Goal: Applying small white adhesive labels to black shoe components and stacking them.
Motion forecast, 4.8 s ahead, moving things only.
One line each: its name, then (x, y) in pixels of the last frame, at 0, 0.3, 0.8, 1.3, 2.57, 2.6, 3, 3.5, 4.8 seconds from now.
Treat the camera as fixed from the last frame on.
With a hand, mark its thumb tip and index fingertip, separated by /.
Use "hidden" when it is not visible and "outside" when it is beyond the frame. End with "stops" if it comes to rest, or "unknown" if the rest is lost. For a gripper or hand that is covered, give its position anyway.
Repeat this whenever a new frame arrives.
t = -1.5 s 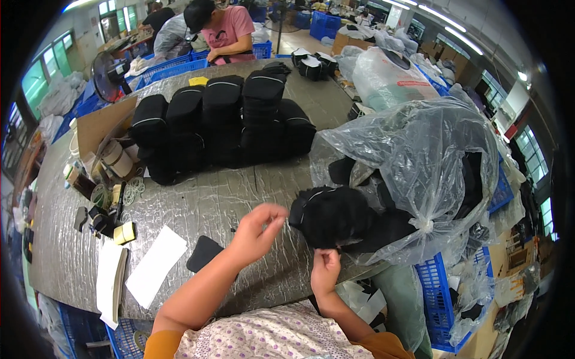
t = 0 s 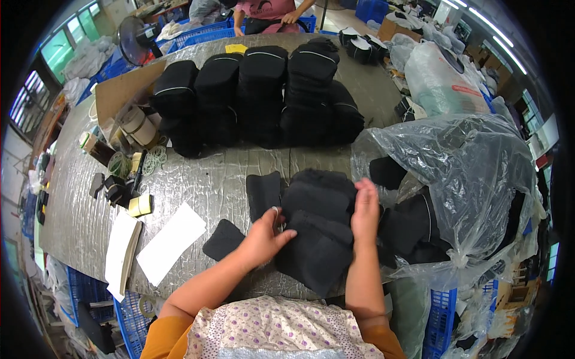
stack of black shoe components: (314, 251) (315, 248) (316, 218) (298, 251) (294, 273) (297, 273) (307, 276) (280, 261) (287, 262)
white rubber band: (276, 214) (249, 202) (209, 183) stops
left hand: (288, 231)/(276, 210) (217, 184)/(210, 180) (301, 235)/(291, 214) (281, 269)/(284, 233) (285, 288)/(275, 246) (287, 290)/(281, 252) (290, 284)/(303, 257) (256, 256)/(261, 233) (286, 298)/(281, 229)
right hand: (363, 194)/(363, 184) (335, 265)/(364, 240) (318, 253)/(354, 228) (298, 277)/(345, 238) (298, 284)/(320, 249) (297, 284)/(321, 249) (297, 285)/(328, 242) (283, 274)/(316, 230) (296, 282)/(307, 239)

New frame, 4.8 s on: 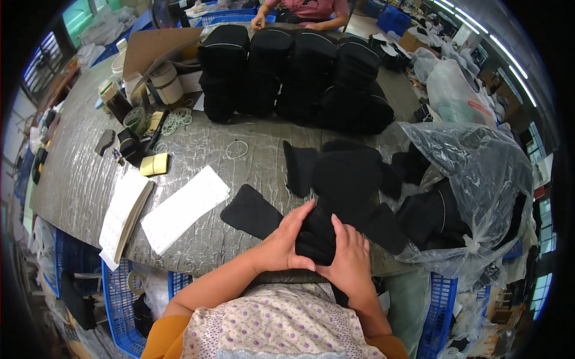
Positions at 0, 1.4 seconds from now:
stack of black shoe components: (316, 237) (287, 239)
single black shoe component: (252, 213) (282, 232)
left hand: (312, 275)/(310, 203) (236, 226)/(234, 208)
right hand: (316, 262)/(336, 215) (287, 246)/(297, 209)

